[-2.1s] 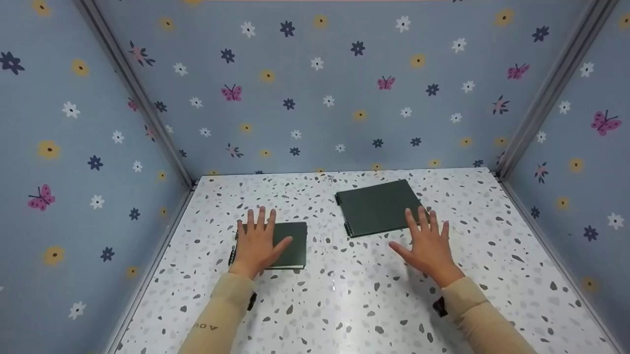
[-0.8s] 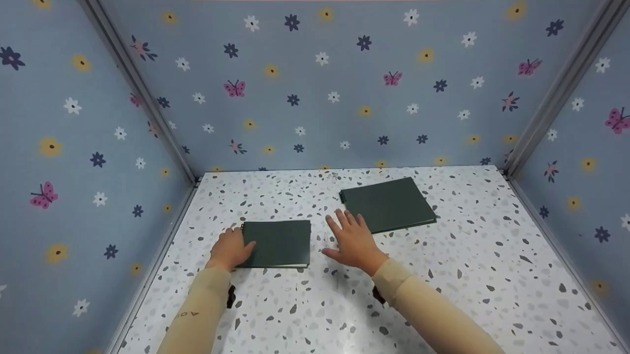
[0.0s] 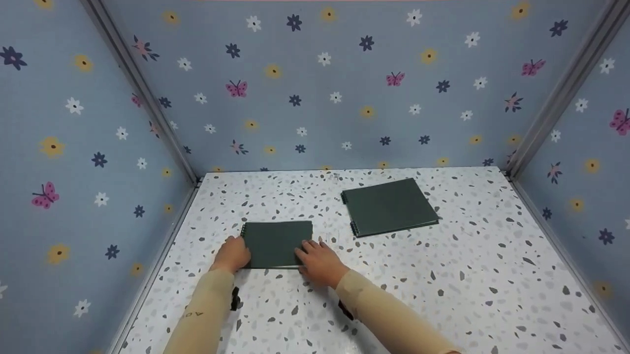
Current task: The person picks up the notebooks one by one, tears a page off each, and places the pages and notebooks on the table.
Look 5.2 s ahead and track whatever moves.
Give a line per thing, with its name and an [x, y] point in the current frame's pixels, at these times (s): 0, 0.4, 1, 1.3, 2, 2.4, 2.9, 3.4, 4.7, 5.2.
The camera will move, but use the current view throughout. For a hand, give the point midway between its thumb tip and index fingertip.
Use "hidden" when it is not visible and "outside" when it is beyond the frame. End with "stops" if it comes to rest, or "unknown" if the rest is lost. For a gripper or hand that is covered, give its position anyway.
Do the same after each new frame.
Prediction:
small dark green spiral notebook: [277, 245] [278, 245] [298, 251] [311, 257] [344, 264] [353, 266] [356, 264] stops
left hand: [237, 244] [237, 244] [256, 250] [269, 256] [299, 265] [311, 263] [329, 260] [333, 267] stops
right hand: [291, 254] [295, 258] [324, 266] [337, 273] [368, 277] [374, 268] [371, 248] [369, 247] [368, 236] [375, 233]

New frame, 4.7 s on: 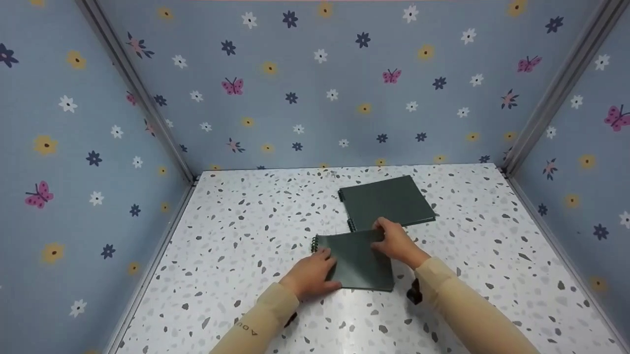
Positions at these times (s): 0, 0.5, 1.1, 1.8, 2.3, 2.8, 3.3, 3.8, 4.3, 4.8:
small dark green spiral notebook: [352, 261] [352, 258] [352, 258] [348, 259] [340, 261] [325, 259] [316, 262] stops
left hand: [332, 265] [335, 264] [344, 255] [331, 243] [301, 230] [258, 227] [233, 255] [229, 274] [257, 249] [294, 246]
right hand: [366, 234] [372, 230] [365, 222] [362, 242] [356, 264] [356, 264] [356, 264] [359, 265] [359, 255] [361, 251]

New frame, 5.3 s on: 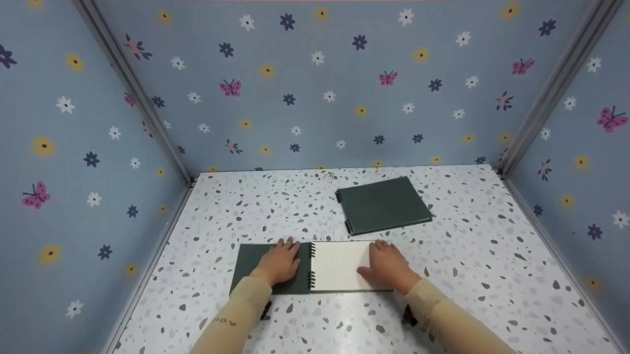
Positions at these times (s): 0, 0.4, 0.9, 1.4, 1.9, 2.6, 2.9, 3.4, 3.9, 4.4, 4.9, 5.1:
right hand: [359, 254] [358, 253] [351, 253] [361, 241] [369, 240] [368, 251] [367, 252] [371, 260] [368, 266] [374, 270] stops

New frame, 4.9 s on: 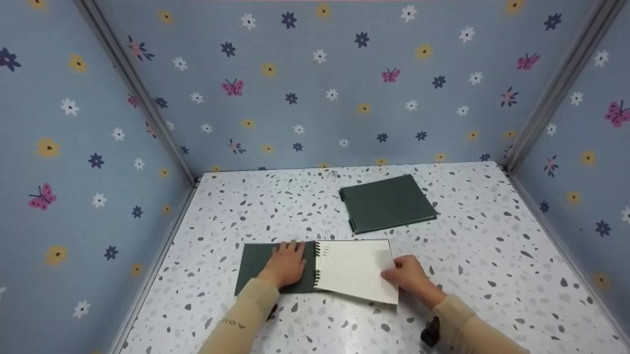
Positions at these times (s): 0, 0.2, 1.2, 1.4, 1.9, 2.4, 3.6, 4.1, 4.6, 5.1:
small dark green spiral notebook: [316, 266] [316, 267] [316, 266] [317, 266] [318, 266] [317, 265] [318, 255] stops
white lined notebook page: [357, 271] [358, 272] [360, 275] [372, 285] [382, 282] [382, 295] [360, 309] stops
left hand: [298, 246] [297, 246] [298, 245] [297, 246] [302, 251] [309, 264] [268, 248] [253, 259] [252, 256] [239, 248]
right hand: [379, 271] [380, 273] [383, 279] [395, 277] [404, 266] [407, 278] [383, 288] [377, 260] stops

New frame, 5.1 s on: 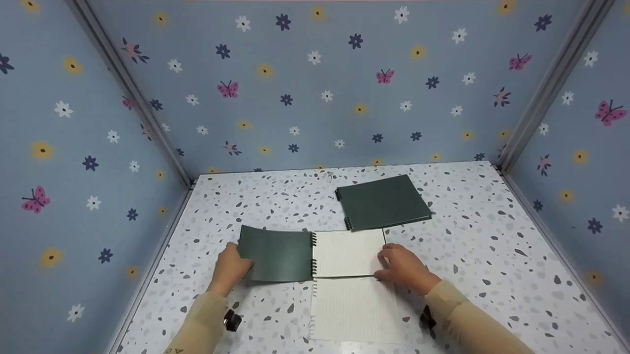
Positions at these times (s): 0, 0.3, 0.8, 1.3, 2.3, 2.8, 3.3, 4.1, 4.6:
small dark green spiral notebook: [314, 255] [309, 252] [302, 250] [319, 251] [325, 252] [309, 253] [284, 251] [273, 250] [272, 250]
left hand: [235, 250] [233, 239] [240, 229] [288, 242] [321, 261] [295, 258] [270, 256] [266, 244] [315, 214]
right hand: [369, 262] [364, 263] [347, 264] [343, 252] [354, 250] [332, 259] [308, 260] [313, 243] [371, 215]

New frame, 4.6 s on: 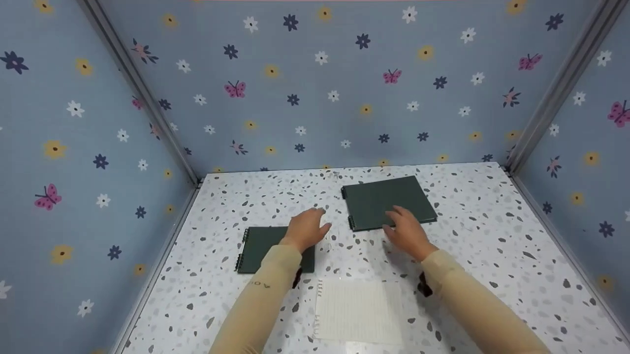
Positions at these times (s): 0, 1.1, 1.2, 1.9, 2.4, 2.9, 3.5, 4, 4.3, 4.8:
large dark green spiral notebook: [389, 203] [387, 202] [388, 203] [390, 210] [402, 223] [418, 239] [421, 236] [421, 229] [420, 227] [412, 228]
left hand: [320, 214] [356, 227] [357, 227] [356, 239] [360, 256] [370, 271] [374, 260] [386, 251] [394, 233] [394, 232]
right hand: [377, 216] [413, 215] [410, 218] [413, 222] [428, 234] [449, 252] [462, 224] [453, 209] [442, 204] [408, 212]

